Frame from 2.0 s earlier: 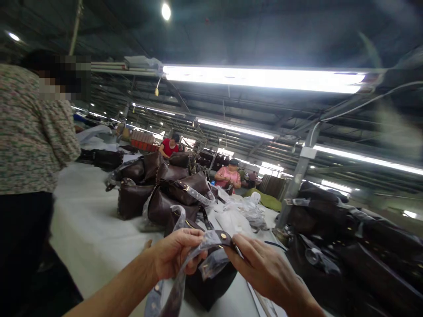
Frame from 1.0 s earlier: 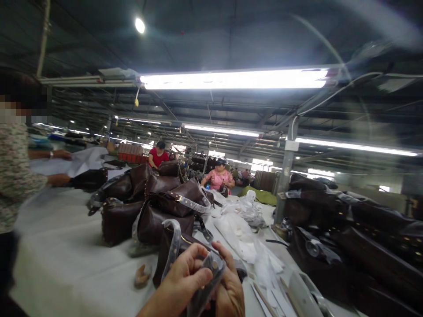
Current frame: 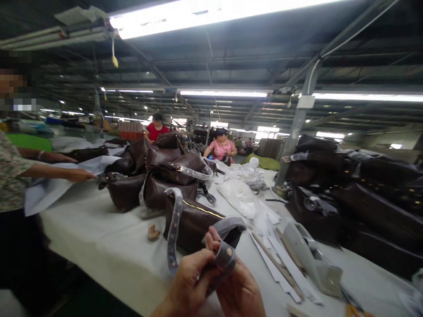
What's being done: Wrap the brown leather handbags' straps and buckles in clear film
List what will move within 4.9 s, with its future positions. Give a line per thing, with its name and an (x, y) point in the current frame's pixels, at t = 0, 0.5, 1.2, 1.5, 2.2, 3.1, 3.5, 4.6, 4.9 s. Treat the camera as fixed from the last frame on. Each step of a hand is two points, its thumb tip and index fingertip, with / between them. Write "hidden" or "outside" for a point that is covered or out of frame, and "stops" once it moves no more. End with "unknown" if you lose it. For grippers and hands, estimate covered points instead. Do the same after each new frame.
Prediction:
brown leather handbag with film-wrapped studded strap: (197, 227) (195, 226) (195, 222) (195, 224) (193, 222) (194, 221) (193, 220) (198, 253) (203, 260)
left hand: (220, 266)/(222, 270) (220, 243)/(212, 249) (229, 247)/(228, 241) (236, 245)/(233, 241) (237, 241)/(232, 236) (238, 241)/(237, 233) (242, 243)/(240, 234) (240, 203)/(235, 204) (238, 198)/(231, 201)
right hand: (226, 257)/(215, 241) (240, 259)/(227, 254) (239, 242)/(231, 239) (241, 238)/(234, 234) (241, 232)/(232, 218) (238, 227)/(227, 220) (245, 227)/(243, 219) (239, 201)/(236, 189) (228, 198)/(218, 192)

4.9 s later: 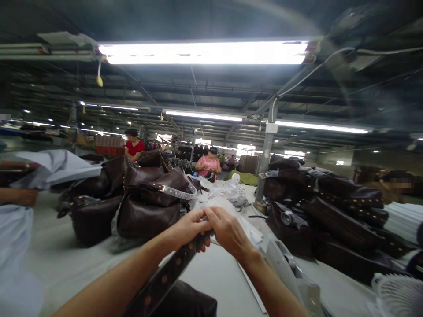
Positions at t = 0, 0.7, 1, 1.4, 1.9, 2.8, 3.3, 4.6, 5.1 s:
brown leather handbag with film-wrapped studded strap: (184, 301) (183, 295) (187, 292) (194, 290) (188, 288) (198, 298) (201, 301) (221, 299) (217, 287)
left hand: (219, 221)/(213, 224) (203, 231)/(204, 226) (205, 225)/(203, 230) (207, 221)/(205, 224) (204, 228)/(203, 228) (204, 227)/(204, 226) (211, 227)/(207, 233) (214, 206)/(212, 209) (203, 207)/(199, 210)

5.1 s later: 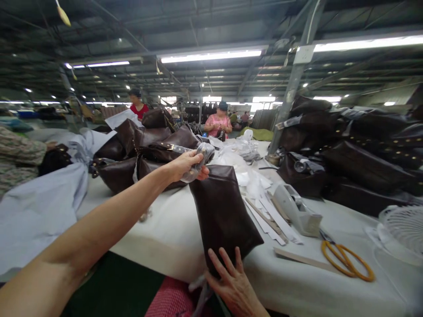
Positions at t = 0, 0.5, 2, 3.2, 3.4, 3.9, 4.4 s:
brown leather handbag with film-wrapped studded strap: (223, 216) (199, 225) (199, 229) (198, 237) (200, 238) stops
left hand: (206, 155)/(203, 159) (189, 161)/(193, 163) (208, 194)/(206, 196) (210, 209)/(211, 206) (214, 209)/(214, 207) (215, 208)/(214, 205) unknown

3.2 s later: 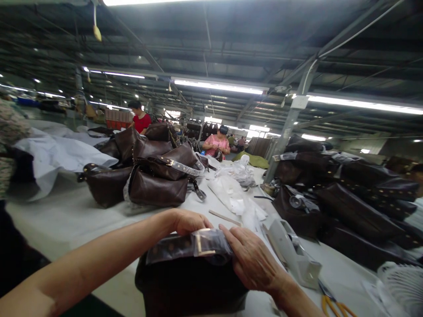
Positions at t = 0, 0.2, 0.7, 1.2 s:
right hand: (232, 255)/(218, 229) (224, 265)/(220, 228) (227, 255)/(219, 234) (229, 258)/(222, 243)

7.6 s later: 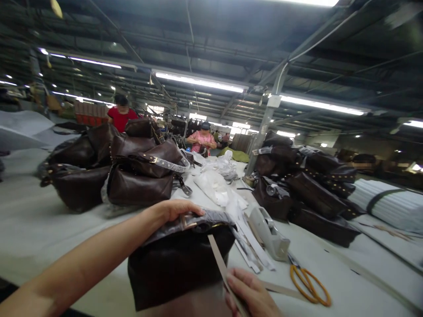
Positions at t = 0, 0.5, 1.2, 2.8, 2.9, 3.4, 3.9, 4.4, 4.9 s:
brown leather handbag with film-wrapped studded strap: (178, 262) (178, 260) (179, 258) (177, 250) (178, 251) (178, 250) (180, 249) (180, 248) (179, 245)
brown and white paper strip: (225, 273) (218, 265) (209, 245) (202, 206) (202, 205) (208, 214) (210, 216) (210, 213) (208, 212)
left hand: (205, 214)/(202, 216) (206, 212)/(201, 217) (206, 213)/(203, 217) (205, 217)/(202, 218) (205, 218)/(203, 219) (204, 222)/(204, 222) (204, 222)/(209, 222) (203, 220)/(201, 221) (202, 218)/(203, 218)
right hand: (219, 264)/(223, 282) (208, 243)/(212, 255) (201, 222)/(200, 228) (209, 228)/(204, 228) (209, 226)/(207, 227) (209, 216)/(208, 214) (205, 207)/(206, 210) (205, 203)/(206, 208) (206, 201)/(206, 205)

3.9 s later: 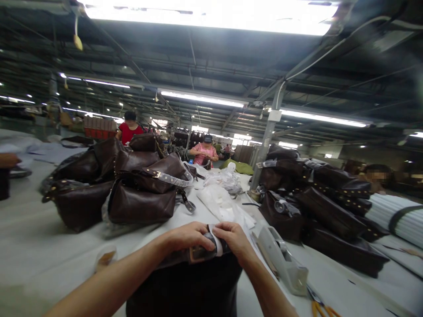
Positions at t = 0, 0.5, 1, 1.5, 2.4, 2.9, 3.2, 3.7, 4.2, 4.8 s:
brown and white paper strip: (217, 241) (217, 239) (214, 236) (215, 239) (211, 234) (212, 235) (212, 234) (213, 237) stops
left hand: (211, 250)/(216, 249) (210, 248)/(208, 248) (209, 244)/(209, 244) (208, 245)/(207, 244) (208, 243)/(210, 242) (211, 239)/(213, 243) (210, 240)/(212, 243) (212, 238)/(209, 242) (211, 239)/(210, 240) (212, 237)/(211, 239)
right hand: (211, 231)/(212, 234) (211, 227)/(212, 232) (212, 223)/(212, 228) (220, 233)/(219, 236) (211, 225)/(212, 231) (212, 224)/(212, 230) (211, 228)/(210, 221) (211, 227)/(209, 234) (212, 226)/(208, 232) (211, 227)/(208, 230)

